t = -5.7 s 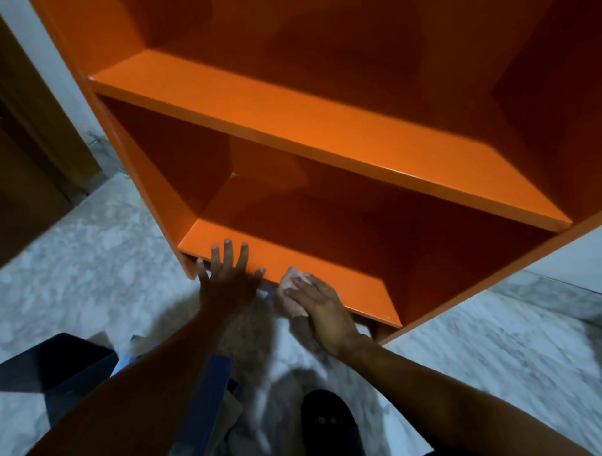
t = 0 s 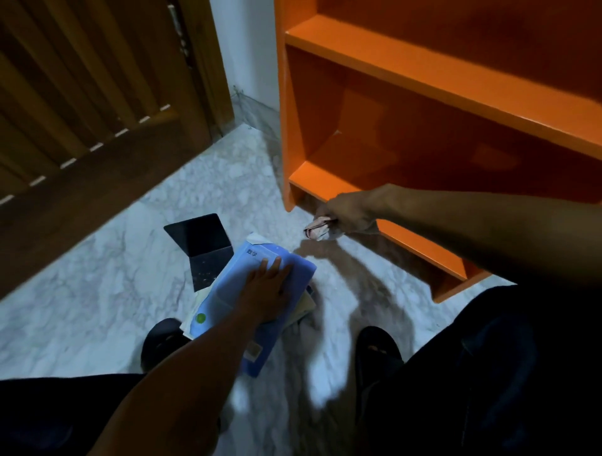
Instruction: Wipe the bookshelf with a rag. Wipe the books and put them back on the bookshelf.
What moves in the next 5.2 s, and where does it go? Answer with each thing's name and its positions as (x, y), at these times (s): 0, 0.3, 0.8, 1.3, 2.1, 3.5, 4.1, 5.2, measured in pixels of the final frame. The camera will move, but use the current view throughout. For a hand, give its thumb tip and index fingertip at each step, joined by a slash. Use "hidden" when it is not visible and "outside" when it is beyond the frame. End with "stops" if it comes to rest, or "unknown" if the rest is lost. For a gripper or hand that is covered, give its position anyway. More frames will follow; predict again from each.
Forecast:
pale pink checked rag: (319, 228) (279, 246) (302, 222) (331, 182) (288, 125) (209, 225) (319, 168) (251, 131)
blue Chinese math textbook: (252, 303) (252, 303) (260, 304) (259, 290) (249, 136) (169, 47) (183, 95) (189, 57)
left hand: (288, 288)/(285, 264) (265, 290)/(249, 258) (249, 277)/(232, 258) (237, 234)/(240, 231) (186, 76)/(198, 80) (133, 58)/(154, 47) (123, 69)/(148, 60) (184, 87)/(161, 38)
right hand: (332, 235)/(322, 233) (299, 244)/(281, 246) (315, 227)/(298, 220) (330, 177)/(320, 167) (315, 151)/(283, 123) (238, 217)/(214, 217) (310, 156)/(295, 155) (258, 142)/(245, 130)

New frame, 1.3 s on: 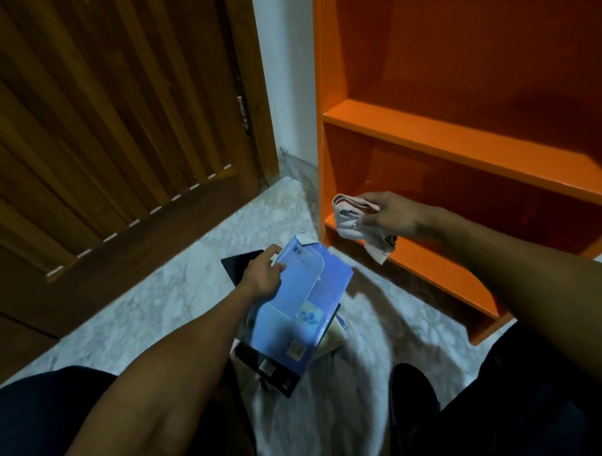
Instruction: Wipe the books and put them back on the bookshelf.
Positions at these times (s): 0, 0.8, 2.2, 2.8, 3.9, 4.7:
pale pink checked rag: (357, 222) (324, 181) (266, 250) (348, 211) (298, 186) (300, 180)
blue Chinese math textbook: (299, 303) (300, 191) (261, 148) (265, 170) (278, 160) (266, 185)
left hand: (281, 265)/(284, 262) (257, 152)/(264, 154) (225, 143)/(239, 136) (218, 149)/(234, 143) (255, 159)/(244, 131) (238, 143)/(220, 112)
right hand: (357, 218)/(349, 210) (343, 198)/(320, 179) (287, 244)/(269, 245) (341, 202)/(329, 201) (303, 193)/(294, 185) (308, 193)/(298, 177)

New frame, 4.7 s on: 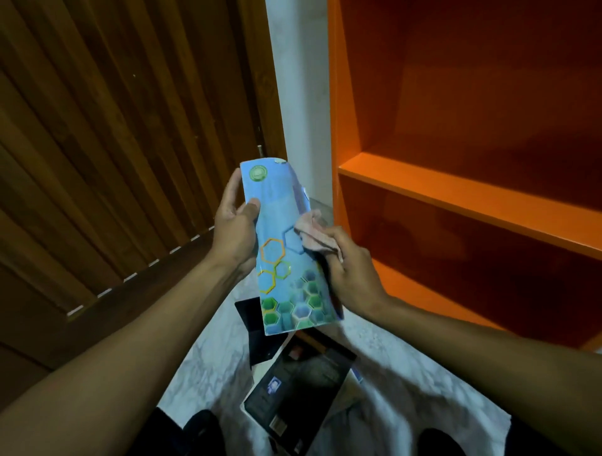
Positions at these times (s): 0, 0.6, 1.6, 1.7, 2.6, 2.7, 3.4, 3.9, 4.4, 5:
pale pink checked rag: (316, 235) (343, 211) (318, 305) (324, 290) (408, 143) (418, 131) (450, 123) (424, 145) (341, 241) (330, 272)
blue Chinese math textbook: (284, 246) (279, 278) (267, 244) (275, 239) (357, 101) (375, 87) (398, 74) (394, 81) stops
left hand: (258, 200)/(243, 172) (259, 221)/(261, 189) (234, 196)/(240, 178) (242, 189)/(249, 172) (313, 135)/(314, 126) (336, 122)/(333, 118) (367, 113)/(364, 103) (359, 138)/(358, 129) (290, 295)/(286, 281) (301, 381)/(281, 351)
right hand: (324, 248)/(315, 232) (351, 214)/(342, 201) (307, 274)/(313, 260) (312, 260)/(324, 237) (410, 104)/(429, 90) (430, 92)/(447, 85) (465, 85)/(469, 96) (432, 112)/(441, 111) (338, 226)/(339, 226) (326, 258)/(330, 261)

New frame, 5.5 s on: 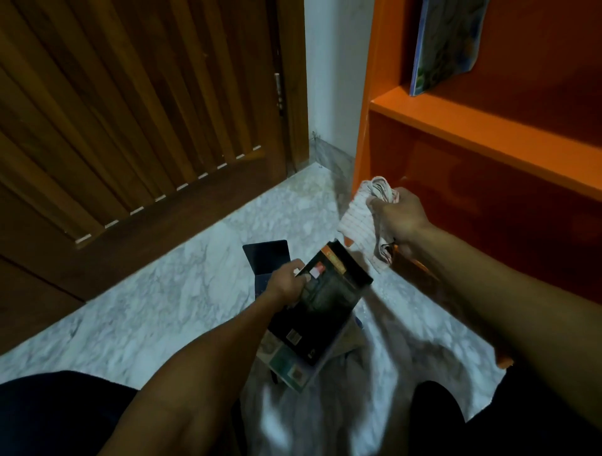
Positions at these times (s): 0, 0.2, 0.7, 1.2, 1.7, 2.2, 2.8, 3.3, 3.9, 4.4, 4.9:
pale pink checked rag: (367, 221) (392, 210) (393, 171) (403, 158) (420, 98) (329, 193) (388, 124) (296, 191) (344, 249) (356, 182) (325, 190)
black Cyber Law book: (320, 301) (312, 249) (332, 159) (343, 141) (361, 130) (301, 127) (307, 163) (297, 142) (266, 121) (292, 150) (304, 129)
left hand: (308, 276)/(304, 280) (293, 225)/(294, 229) (286, 150)/(300, 143) (297, 143)/(303, 127) (305, 142)/(316, 119) (262, 133)/(271, 116) (285, 148)/(300, 144) (262, 146)/(275, 139) (228, 134)/(246, 130) (314, 141)/(285, 108) (289, 149)/(282, 130)
right hand: (373, 199)/(376, 200) (403, 187)/(402, 191) (364, 173)/(359, 165) (382, 156)/(368, 150) (418, 105)/(408, 84) (354, 223)/(322, 193) (394, 125)/(389, 110) (301, 211)/(281, 184) (346, 208)/(337, 200) (332, 193)/(335, 172) (324, 200)/(316, 183)

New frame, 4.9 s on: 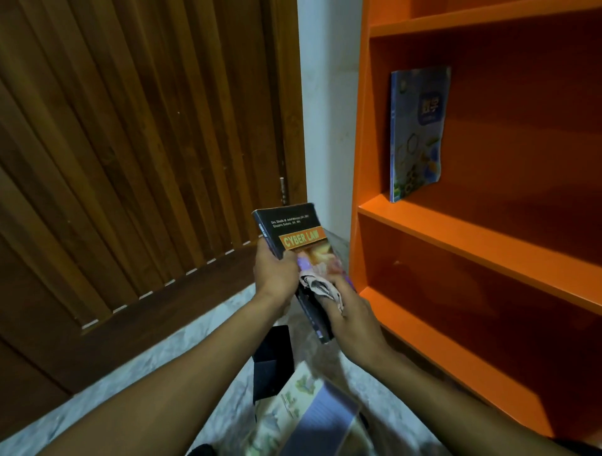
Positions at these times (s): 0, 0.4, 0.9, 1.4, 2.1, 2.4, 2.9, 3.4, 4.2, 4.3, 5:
pale pink checked rag: (322, 285) (395, 243) (331, 267) (338, 298) (297, 312) (301, 337) (365, 281) (439, 176) (485, 179) (481, 184) (369, 280)
black Cyber Law book: (303, 263) (311, 283) (302, 262) (285, 280) (309, 269) (293, 257) (325, 235) (412, 131) (432, 129) (432, 129) (422, 145)
left hand: (292, 249)/(286, 233) (279, 239)/(278, 217) (278, 228)/(282, 206) (255, 238)/(260, 220) (272, 240)/(276, 223) (248, 228)/(248, 209) (281, 218)/(281, 190) (362, 173)/(365, 164) (395, 169)/(395, 165) (396, 167)/(392, 162) (306, 309)/(301, 302)
right hand: (321, 293)/(314, 279) (403, 236)/(399, 229) (340, 286)/(330, 276) (349, 278)/(340, 276) (305, 324)/(279, 307) (307, 322)/(294, 316) (357, 248)/(355, 250) (449, 141)/(471, 134) (504, 152)/(510, 151) (496, 155)/(502, 157) (371, 257)/(376, 258)

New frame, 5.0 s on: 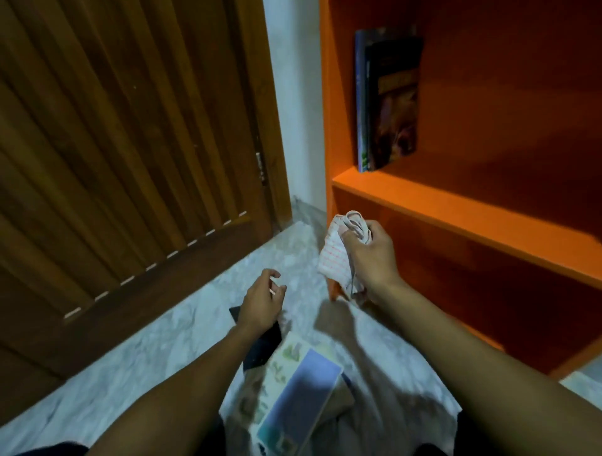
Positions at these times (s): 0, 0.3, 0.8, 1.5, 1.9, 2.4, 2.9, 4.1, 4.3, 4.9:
pale pink checked rag: (340, 252) (314, 275) (325, 268) (350, 258) (319, 221) (270, 330) (306, 212) (309, 306) (308, 307) (286, 280)
lavender and green kolam hias book: (290, 395) (290, 395) (279, 382) (264, 300) (270, 289) (229, 258) (241, 292) (205, 255) (171, 267) (161, 244)
left hand: (284, 284)/(279, 278) (284, 362)/(267, 342) (279, 350)/(275, 343) (254, 250)/(259, 240) (256, 236)/(262, 222) (216, 222)/(215, 209) (261, 240)/(269, 223) (205, 226)/(209, 211) (215, 231)/(210, 219) (274, 242)/(235, 207)
right hand: (342, 229)/(346, 230) (310, 251)/(314, 247) (324, 242)/(323, 241) (357, 245)/(353, 239) (331, 241)/(314, 212) (294, 334)/(265, 328) (317, 229)/(301, 196) (315, 261)/(290, 271) (297, 271)/(291, 263) (278, 290)/(275, 269)

